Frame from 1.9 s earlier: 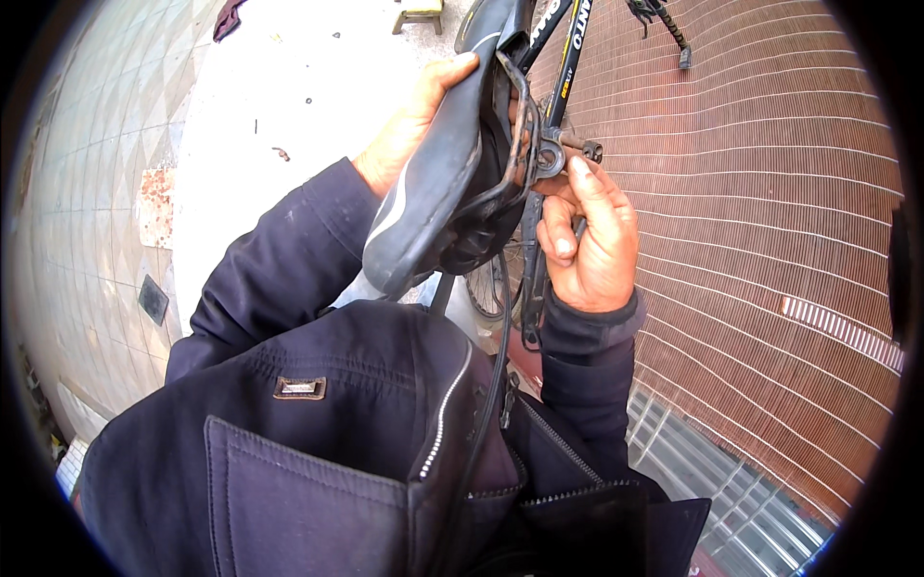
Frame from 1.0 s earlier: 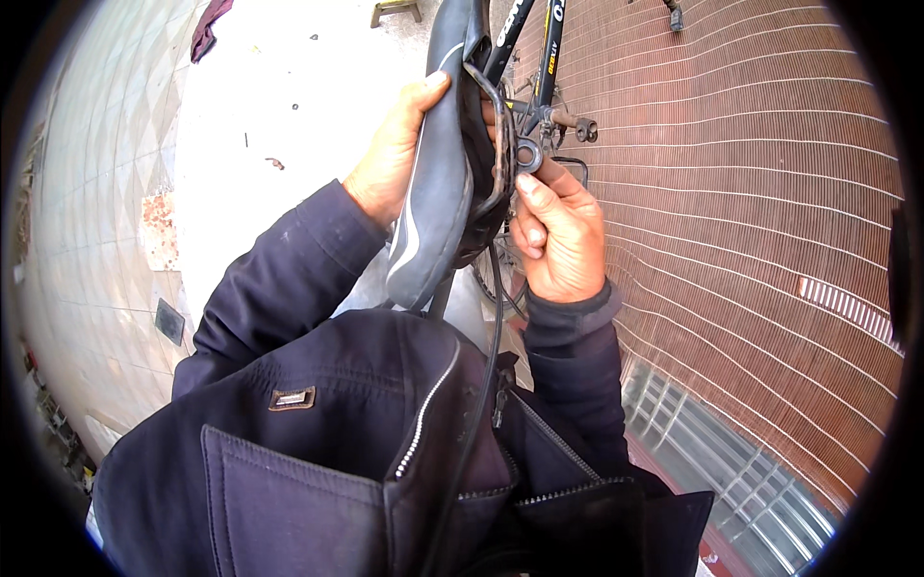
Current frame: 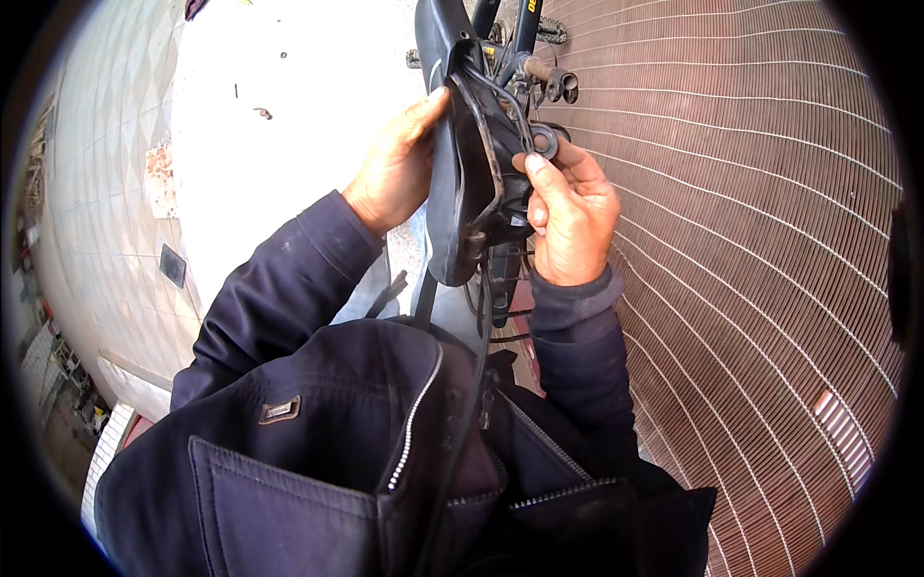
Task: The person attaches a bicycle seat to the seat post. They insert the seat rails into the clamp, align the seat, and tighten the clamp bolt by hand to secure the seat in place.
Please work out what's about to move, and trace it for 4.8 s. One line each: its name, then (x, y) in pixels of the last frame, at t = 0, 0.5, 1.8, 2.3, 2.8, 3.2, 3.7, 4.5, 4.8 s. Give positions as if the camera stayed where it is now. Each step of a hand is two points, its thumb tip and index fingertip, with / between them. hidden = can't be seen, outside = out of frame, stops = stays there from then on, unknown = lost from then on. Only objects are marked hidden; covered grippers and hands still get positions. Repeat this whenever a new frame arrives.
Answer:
black bicycle saddle: (465, 151) (439, 143) (475, 142) (477, 182) (479, 186) (482, 189) (471, 195) (378, 171) (328, 154)
round metal clamp plate: (543, 143) (515, 137) hidden hidden hidden hidden (471, 220) (402, 204) (355, 179)
left hand: (431, 90)/(476, 103) (412, 94)/(452, 106) (443, 147)/(460, 102) (450, 197)/(470, 157) (457, 206)/(470, 169) (466, 207)/(470, 178) (462, 211)/(480, 231) (393, 188)/(427, 194) (332, 168)/(380, 170)
right hand: (534, 160)/(539, 138) (508, 153)/(512, 132) (505, 178)/(504, 156) (493, 210)/(484, 189) (504, 210)/(493, 190) (509, 213)/(496, 196) (499, 221)/(484, 202) (434, 196)/(410, 181) (385, 177)/(359, 148)

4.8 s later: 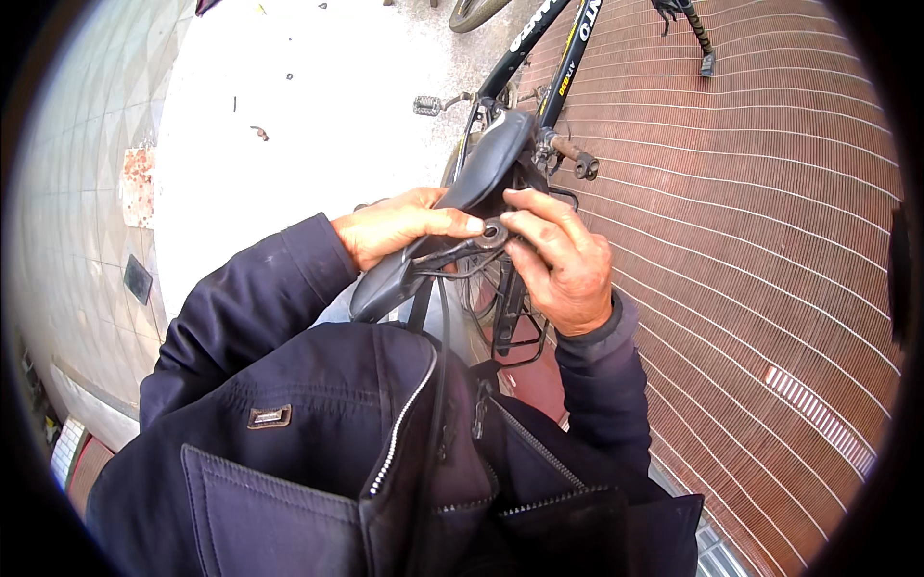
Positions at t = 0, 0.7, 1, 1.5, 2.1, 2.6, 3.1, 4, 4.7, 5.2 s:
black bicycle saddle: (459, 206) (473, 160) (445, 162) (458, 173) (502, 167) (440, 102) (402, 91) (403, 86) (407, 93) (390, 97)
round metal clamp plate: (492, 234) (489, 227) (488, 224) (486, 220) (513, 238) (482, 158) (439, 140) (451, 114) (454, 127) (397, 89)
round metal clamp plate: hidden hidden hidden hidden hidden hidden hidden (493, 162) (471, 161) (487, 118)
left hand: (482, 223)/(490, 225) (479, 210)/(439, 159) (455, 219)/(416, 152) (472, 218)/(452, 168) (502, 230)/(464, 150) (454, 170)/(413, 95) (414, 154)/(377, 85) (427, 118)/(398, 80) (432, 130)/(404, 84) (372, 90)/(413, 108)
right hand: (520, 237)/(516, 215) (497, 191)/(479, 200) (482, 188)/(466, 198) (495, 196)/(483, 210) (524, 204)/(510, 208) (481, 169)/(465, 184) (442, 147)/(425, 182) (487, 176)/(484, 128) (482, 160)/(475, 131) (493, 129)/(481, 114)

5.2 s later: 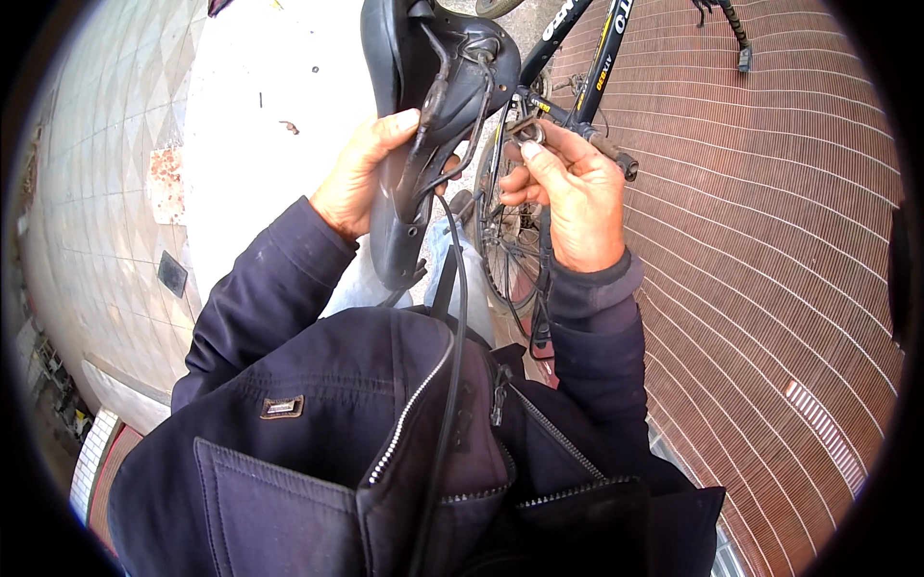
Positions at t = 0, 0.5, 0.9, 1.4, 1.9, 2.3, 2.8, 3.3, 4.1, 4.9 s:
black bicycle saddle: (426, 115) (440, 118) (440, 126) (436, 128) (459, 133) (463, 134) (455, 150) (443, 157) (414, 170) (453, 166)
round metal clamp plate: (433, 107) (471, 143) (475, 149) (466, 151) (492, 163) (493, 156) (429, 119) (426, 131) (446, 177) (486, 194)
round metal clamp plate: (527, 133) (511, 147) (513, 153) (503, 155) (517, 168) (523, 168) (493, 147) (455, 156) hidden hidden
left hand: (407, 112)/(450, 123) (452, 140)/(463, 127) (455, 147)/(465, 135) (445, 150)/(462, 138) (472, 164)/(473, 134) (473, 156)/(482, 146) (405, 128)/(478, 151) (398, 139)/(472, 160) (413, 184)/(452, 181) (465, 206)/(478, 172)
right hand: (534, 146)/(520, 127) (513, 160)/(499, 140) (513, 164)/(499, 139) (510, 161)/(494, 145) (539, 172)/(515, 151) (548, 178)/(526, 152) (510, 167)/(514, 138) (507, 171)/(495, 150) (455, 190)/(462, 162) (526, 192)/(520, 178)

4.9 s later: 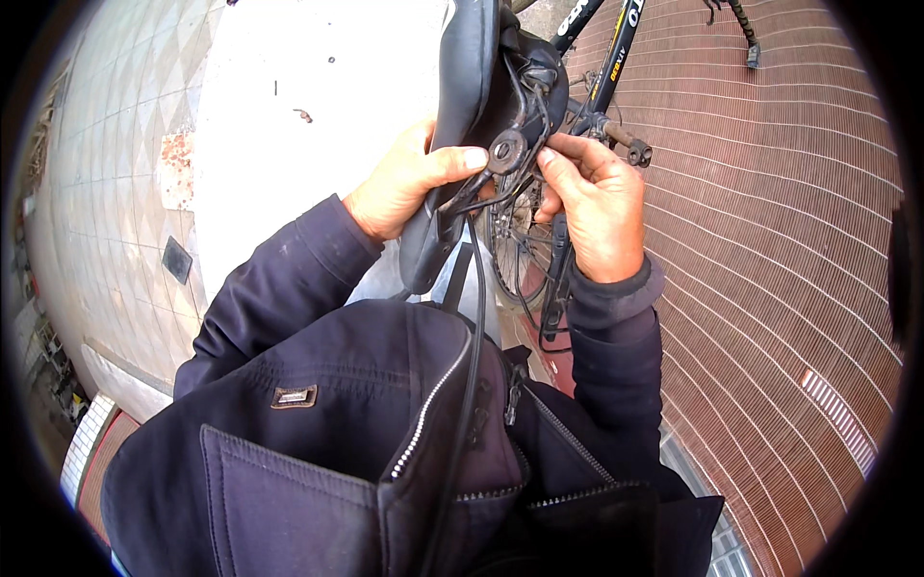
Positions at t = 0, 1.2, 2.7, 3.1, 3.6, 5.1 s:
black bicycle saddle: (474, 123) (486, 110) (627, 141) (663, 156) (673, 178) (663, 193)
round metal clamp plate: hidden (550, 153) (658, 216) (644, 218) hidden hidden
left hand: (485, 155)/(497, 135) (496, 131)/(506, 136) (619, 189)/(591, 107) (632, 189)/(646, 137) (628, 190)/(670, 158) (620, 208)/(628, 171)
right hand: (545, 154)/(539, 144) (573, 145)/(552, 130) (670, 216)/(663, 209) (653, 210)/(646, 190) (706, 205)/(709, 197) (648, 229)/(649, 223)

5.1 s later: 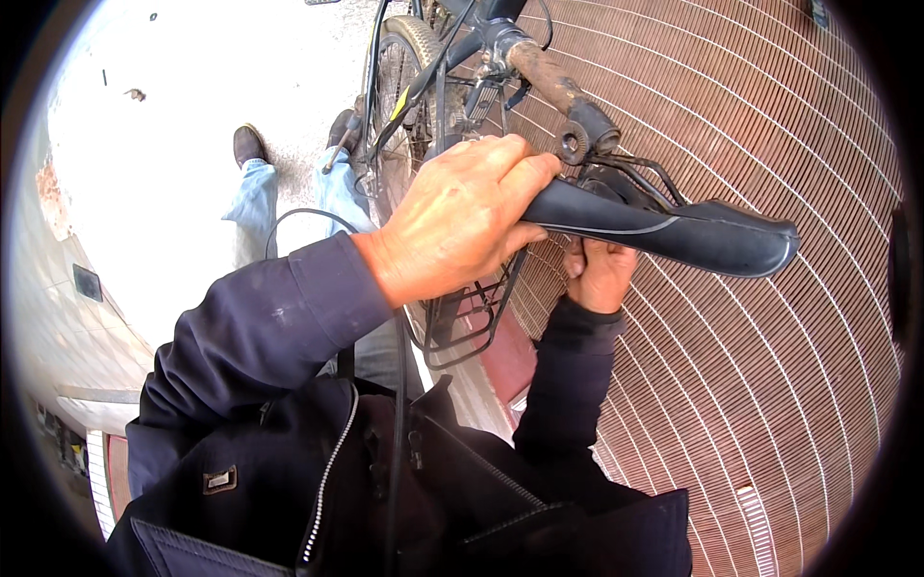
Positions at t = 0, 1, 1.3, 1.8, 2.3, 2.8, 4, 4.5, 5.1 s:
black bicycle saddle: (628, 224) (638, 229) (637, 233) (638, 237) (639, 238) (637, 235) (632, 223) stops
left hand: (534, 234)/(560, 166) (521, 247)/(560, 173) (526, 242)/(570, 175) (523, 240)/(575, 176) (518, 237)/(579, 175) (514, 238)/(573, 176) (517, 236)/(571, 169) (519, 236)/(571, 173) (522, 233)/(572, 176)
right hand: (587, 222)/(590, 210) (605, 229)/(639, 203) (610, 226)/(640, 198) (615, 233)/(642, 202) (610, 234)/(631, 202) (608, 235)/(629, 198) (613, 235)/(630, 214) (616, 237)/(629, 218) (651, 243)/(656, 214)

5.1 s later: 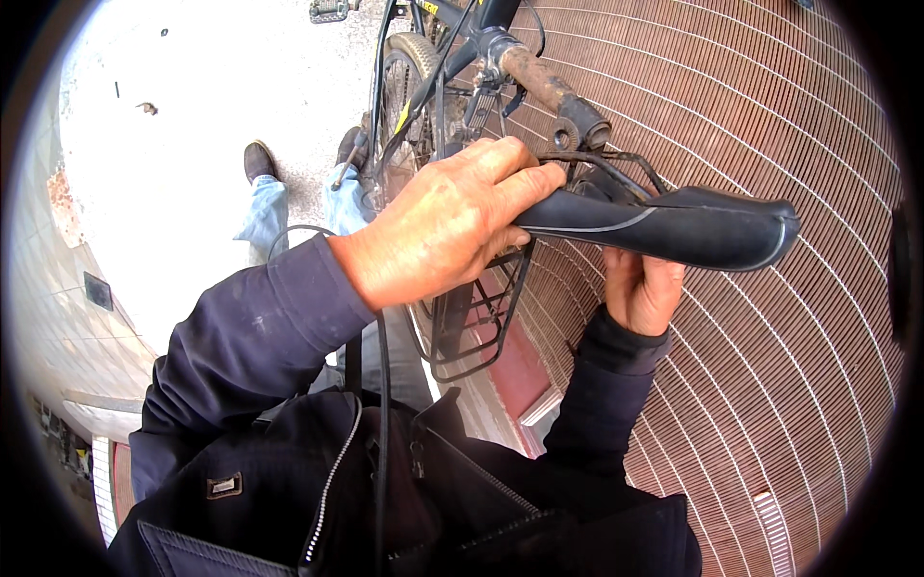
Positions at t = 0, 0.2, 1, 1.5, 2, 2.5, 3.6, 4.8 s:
black bicycle saddle: (632, 221) (630, 220) (632, 230) (634, 227) (627, 230) (630, 237) (631, 232) (624, 256)
round metal clamp plate: hidden hidden (665, 177) (664, 175) (666, 183) (669, 160) (662, 157) (638, 137)
left hand: (519, 234)/(566, 173) (520, 234)/(565, 174) (531, 250)/(571, 190) (532, 246)/(575, 183) (532, 242)/(572, 186) (532, 242)/(574, 189) (532, 244)/(571, 187) (531, 262)/(574, 213)
right hand: (653, 240)/(657, 211) (659, 232)/(671, 203) (682, 177)/(667, 150) (681, 177)/(671, 150) (681, 180)/(677, 154) (689, 161)/(680, 136) (680, 149)/(664, 131) (663, 138)/(642, 118)

